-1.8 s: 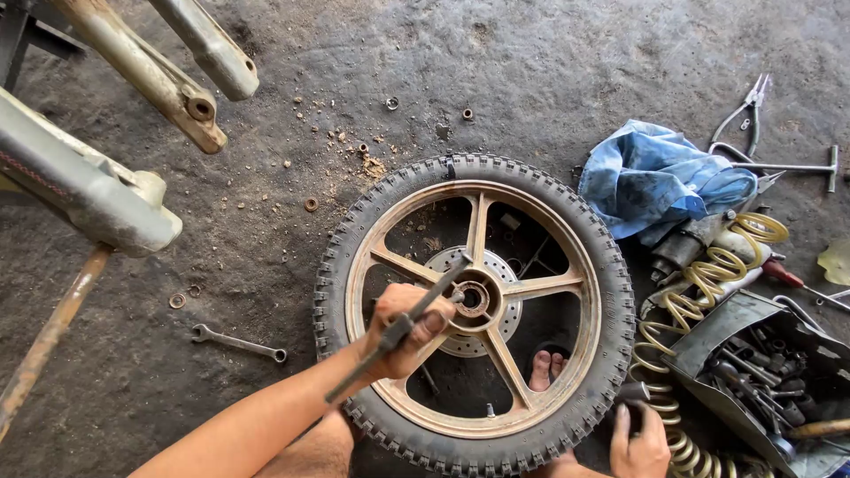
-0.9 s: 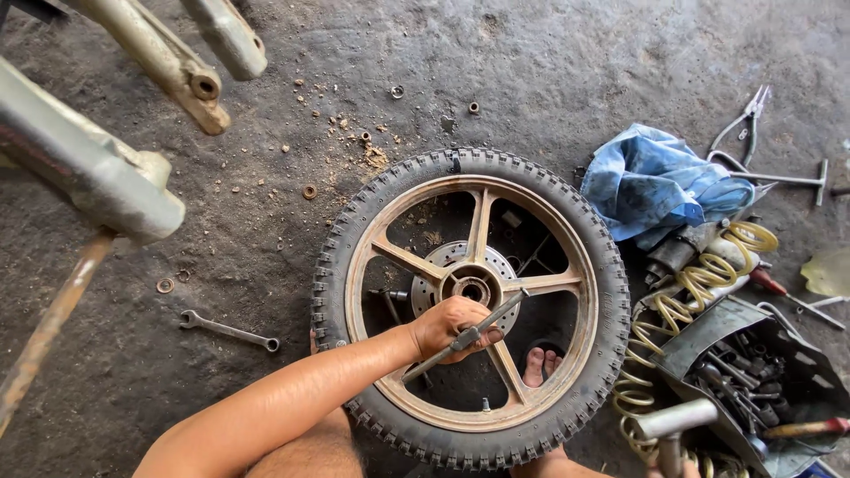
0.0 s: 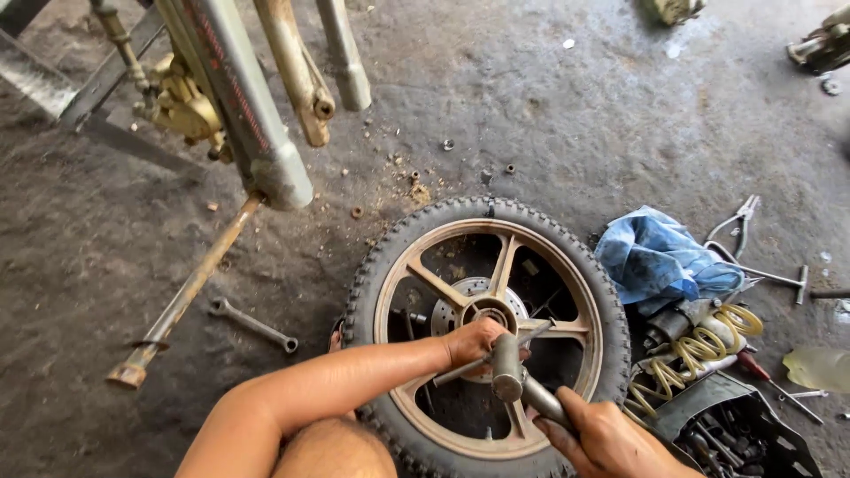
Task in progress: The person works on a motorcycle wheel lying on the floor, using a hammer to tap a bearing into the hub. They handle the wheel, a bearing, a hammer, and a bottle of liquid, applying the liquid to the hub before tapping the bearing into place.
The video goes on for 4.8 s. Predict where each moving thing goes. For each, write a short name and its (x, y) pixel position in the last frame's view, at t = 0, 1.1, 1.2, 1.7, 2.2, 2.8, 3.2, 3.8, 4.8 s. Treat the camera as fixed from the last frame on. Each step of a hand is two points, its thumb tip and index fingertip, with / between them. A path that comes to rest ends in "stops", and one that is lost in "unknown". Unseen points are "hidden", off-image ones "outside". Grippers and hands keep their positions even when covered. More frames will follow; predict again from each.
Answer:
motorcycle wheel with knobby tire: (486, 340) (486, 340) (486, 340) (491, 339) (492, 284) (447, 206) (448, 199) (439, 191) (430, 186)
metal T-handle driver tool: (486, 356) (493, 301) (477, 287) (400, 288) (558, 434) (507, 277) (506, 247) (493, 229) (471, 215)
steel hammer: (522, 381) (625, 389) (626, 415) (617, 441) stops
ring-shaped metal bearing: hidden hidden hidden hidden hidden hidden (522, 360) (545, 376) (600, 374)
left hand: (523, 363)/(503, 358) (529, 306)/(512, 320) (511, 292)/(495, 313) (433, 279)/(426, 294) outside/(628, 342) (557, 315)/(562, 173) (555, 286)/(569, 150) (541, 270)/(559, 141) (520, 257)/(506, 108)
right hand: (542, 432)/(547, 418) (615, 420)/(623, 416) (617, 451)/(629, 448) (589, 468)/(589, 456) (691, 436)/(643, 406) (494, 348)/(492, 320) (514, 375)/(508, 342) (532, 398)/(527, 357) (467, 278)/(461, 232)

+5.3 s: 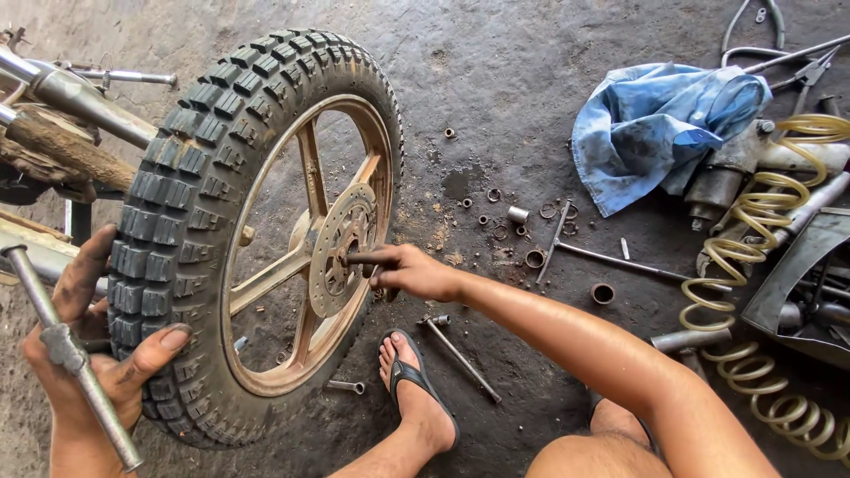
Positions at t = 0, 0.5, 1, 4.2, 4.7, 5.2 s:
motorcycle wheel with knobby tire: (276, 242) (280, 243) (282, 249) (384, 219) (376, 221) (383, 224)
metal T-handle driver tool: (65, 348) (67, 350) (97, 326) hidden hidden (164, 317)
left hand: (190, 325)/(110, 233) (189, 324)/(114, 234) (207, 330)/(161, 247) unknown
right hand: (378, 284)/(351, 256) (391, 277)/(354, 247) (392, 280)/(377, 271) (515, 317)/(504, 307) (519, 329)/(513, 301) (518, 331)/(514, 307)

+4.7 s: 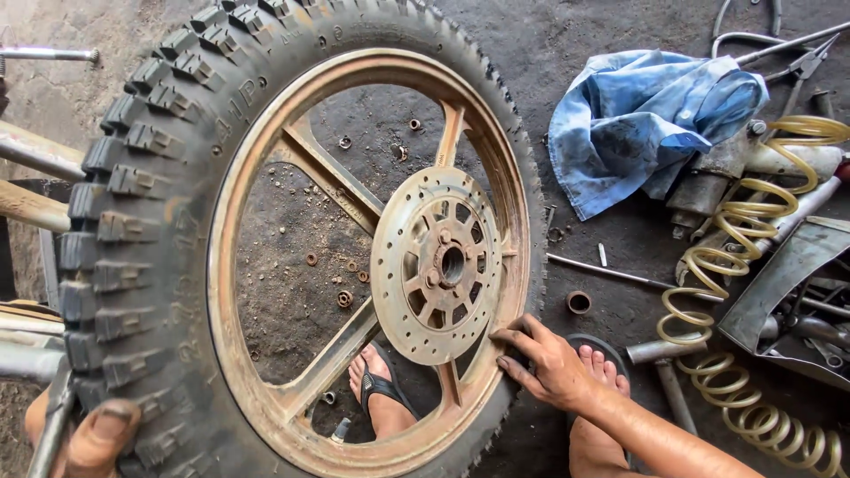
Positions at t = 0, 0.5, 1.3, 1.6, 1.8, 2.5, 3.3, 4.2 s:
motorcycle wheel with knobby tire: (339, 252) (343, 269) (373, 312) (403, 316) (406, 313) (410, 295) stops
metal T-handle driver tool: hidden (60, 411) (188, 441) (238, 418) (255, 401) (261, 403) (348, 392) (348, 392)
ring-shaped metal bearing: (578, 303) (578, 303) (578, 303) (578, 303) (578, 303) (578, 303) (490, 391) (363, 411)
right hand: (501, 363)/(494, 333) (500, 367)/(496, 340) (534, 412)/(497, 386) (546, 425)/(502, 392) (538, 413)/(491, 392) (589, 336)/(597, 303) (507, 415)/(495, 359) (398, 431)/(390, 392)

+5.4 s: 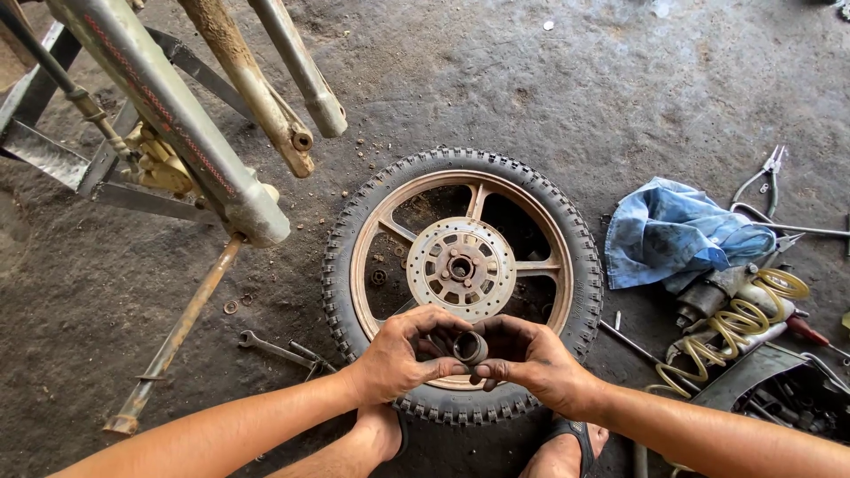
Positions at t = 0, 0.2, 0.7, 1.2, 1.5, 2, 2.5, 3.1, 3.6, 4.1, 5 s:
right hand: (479, 367)/(467, 336) (478, 367)/(469, 332) (482, 362)/(477, 330) (483, 363)/(476, 330) (482, 362)/(477, 329) (482, 363)/(476, 330) (481, 359)/(475, 332) (484, 356)/(480, 328) (481, 355)/(479, 325) (480, 359)/(477, 326) (485, 341)/(477, 328)

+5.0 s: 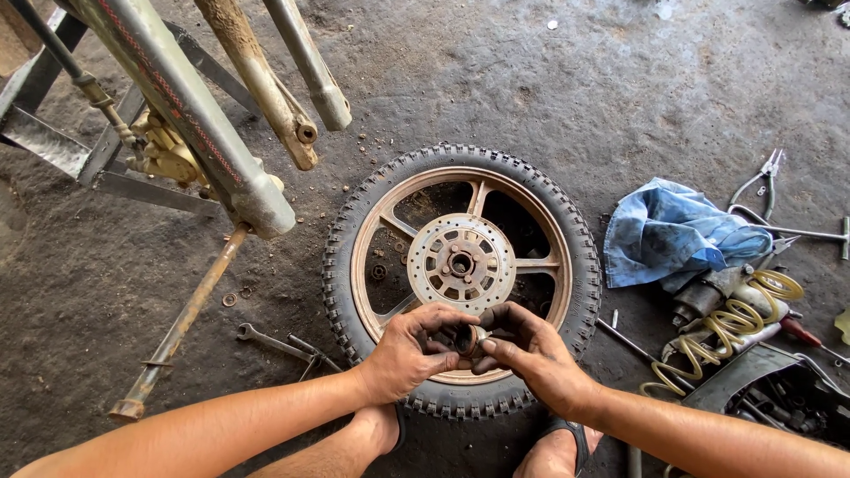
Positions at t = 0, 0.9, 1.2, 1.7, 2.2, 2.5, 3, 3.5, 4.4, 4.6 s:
right hand: (488, 339)/(479, 326) (488, 340)/(477, 313) (482, 343)/(476, 316) (476, 347)/(472, 320) (477, 354)/(478, 322) (482, 350)/(479, 318) (485, 354)/(485, 322) (485, 360)/(485, 336) (488, 352)/(476, 331) (488, 351)/(473, 340)

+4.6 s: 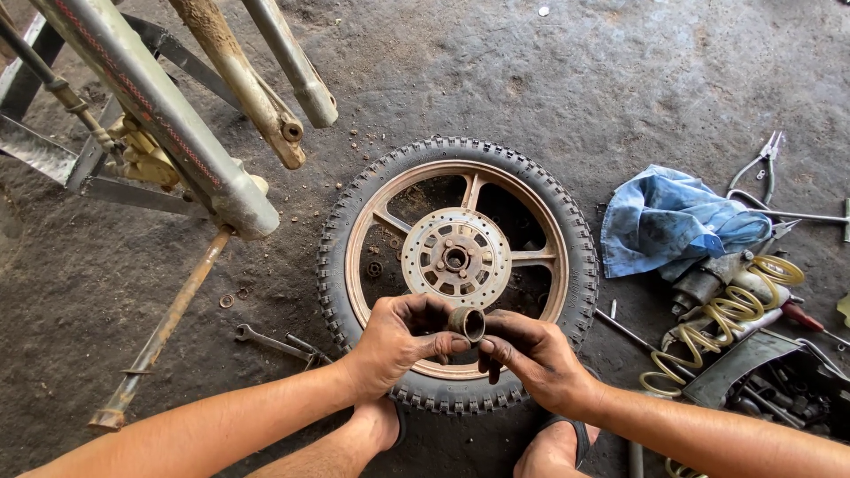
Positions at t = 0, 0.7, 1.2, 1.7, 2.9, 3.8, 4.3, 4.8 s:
ring-shaped metal bearing: (466, 324) (469, 323) (470, 325) (467, 363) (480, 345) stops
left hand: (462, 342)/(464, 324) (467, 348)/(468, 334) (464, 351)/(466, 336) (456, 383)/(460, 372) (467, 366)/(476, 331) (465, 363)/(472, 327) stops
right hand: (484, 344)/(469, 333) (481, 350)/(470, 314) (481, 342)/(472, 313) (474, 380)/(462, 354) (484, 363)/(477, 334) (482, 363)/(475, 333) (482, 360)/(475, 336) (487, 347)/(474, 342)

